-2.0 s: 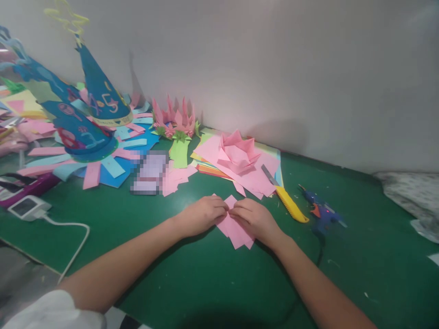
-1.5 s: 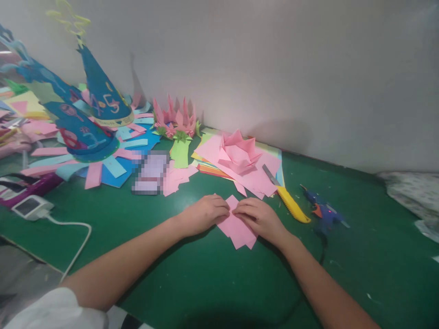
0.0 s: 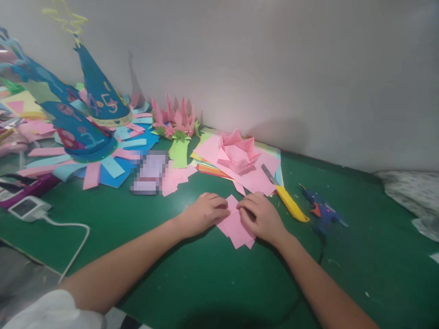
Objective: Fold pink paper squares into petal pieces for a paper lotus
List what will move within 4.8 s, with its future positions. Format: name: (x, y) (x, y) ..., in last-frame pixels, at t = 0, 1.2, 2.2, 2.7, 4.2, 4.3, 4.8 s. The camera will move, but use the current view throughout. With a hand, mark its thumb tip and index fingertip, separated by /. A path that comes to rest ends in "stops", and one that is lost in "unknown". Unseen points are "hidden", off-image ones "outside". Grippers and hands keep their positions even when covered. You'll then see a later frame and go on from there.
left hand: (227, 217)/(229, 215) (227, 216)/(228, 214) (188, 172)/(176, 154) (229, 223)/(229, 223) (224, 214)/(230, 216) stops
right hand: (243, 208)/(239, 211) (236, 212)/(235, 214) (235, 213)/(232, 215) (236, 212)/(235, 214) (233, 215)/(230, 217) stops

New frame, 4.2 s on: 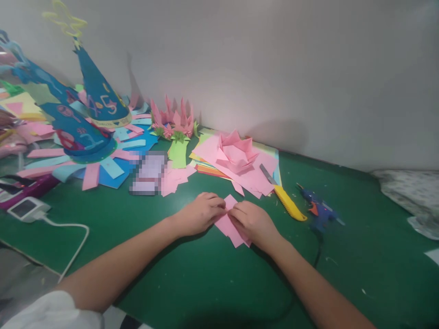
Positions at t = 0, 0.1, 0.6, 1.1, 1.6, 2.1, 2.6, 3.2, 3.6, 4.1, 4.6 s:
left hand: (223, 214)/(228, 215) (223, 214)/(229, 215) (223, 214)/(227, 215) (222, 214)/(228, 214) (226, 218)/(225, 214) (225, 215)/(224, 213) (226, 221)/(218, 214) (221, 217)/(224, 220) (226, 220)/(224, 217) stops
right hand: (232, 214)/(229, 217) (232, 214)/(229, 217) (231, 217)/(229, 219) (236, 217)/(240, 226) (239, 213)/(240, 219) (231, 221)/(230, 220) (233, 215)/(231, 215) (228, 228)/(224, 211) (234, 223)/(229, 224) (233, 222)/(229, 223) (232, 223)/(231, 226)

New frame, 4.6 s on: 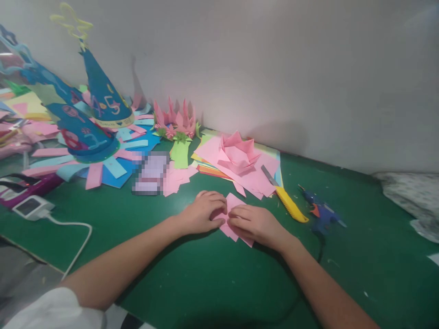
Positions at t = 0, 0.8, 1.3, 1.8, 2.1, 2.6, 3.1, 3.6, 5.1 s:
left hand: (225, 221)/(226, 216) (226, 222)/(226, 216) (224, 221)/(227, 216) (223, 222)/(227, 216) (222, 222)/(226, 215) (222, 222)/(226, 217) (225, 224)/(227, 225) (231, 241)/(235, 235) (230, 246)/(241, 239)
right hand: (234, 224)/(232, 227) (231, 218)/(232, 221) (230, 213)/(233, 217) (229, 212)/(231, 216) (228, 213)/(232, 215) (232, 209)/(236, 212) (251, 204)/(246, 206) (241, 207)/(239, 206) (235, 212)/(231, 217)

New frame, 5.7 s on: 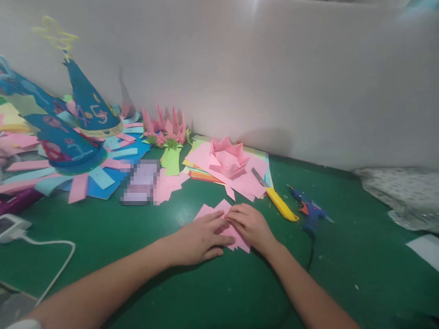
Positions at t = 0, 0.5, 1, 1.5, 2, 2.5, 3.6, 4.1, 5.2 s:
left hand: (224, 254)/(235, 243) (224, 254)/(234, 243) (223, 255)/(234, 242) (223, 254)/(234, 243) (222, 253)/(233, 242) (224, 255)/(234, 242) (223, 254)/(228, 226) (224, 248)/(227, 223) (222, 240)/(226, 222)
right hand: (228, 217)/(224, 221) (229, 217)/(225, 221) (234, 219)/(228, 222) (233, 218)/(222, 216) (245, 212)/(238, 220) (231, 217)/(233, 218) (232, 216)/(234, 214) (232, 216)/(233, 215) (229, 220)/(227, 222)

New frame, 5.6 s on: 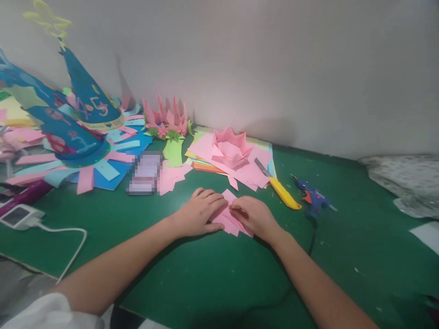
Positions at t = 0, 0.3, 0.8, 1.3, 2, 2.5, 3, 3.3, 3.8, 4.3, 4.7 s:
left hand: (226, 228)/(228, 206) (226, 227)/(228, 207) (226, 227)/(228, 207) (225, 228)/(228, 205) (225, 226)/(223, 207) (216, 203)/(223, 208) (217, 208)/(222, 214) (215, 208)/(223, 213) (209, 208)/(224, 212) (218, 207)/(228, 208) (223, 205)/(227, 207)
right hand: (233, 209)/(231, 213) (234, 209)/(232, 213) (234, 211)/(233, 213) (236, 211)/(234, 214) (239, 209)/(236, 210) (232, 213)/(228, 216) (235, 212)/(232, 216) (234, 214)/(233, 214) (234, 215)/(233, 216) (233, 216)/(233, 216) (226, 219)/(227, 217)

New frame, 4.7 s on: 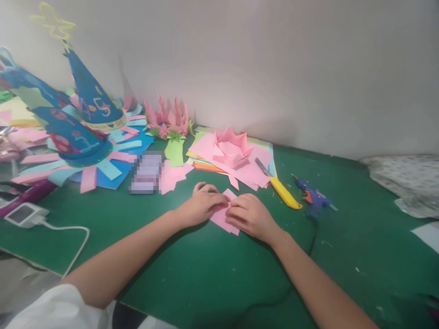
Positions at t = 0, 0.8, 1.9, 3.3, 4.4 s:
left hand: (224, 204)/(228, 206) (224, 207)/(228, 207) (223, 208)/(228, 207) (224, 208)/(224, 211) (224, 210)/(222, 213)
right hand: (227, 218)/(228, 217) (230, 210)/(231, 213) (234, 213)/(234, 211) (232, 205)/(230, 209) (235, 208)/(233, 208)

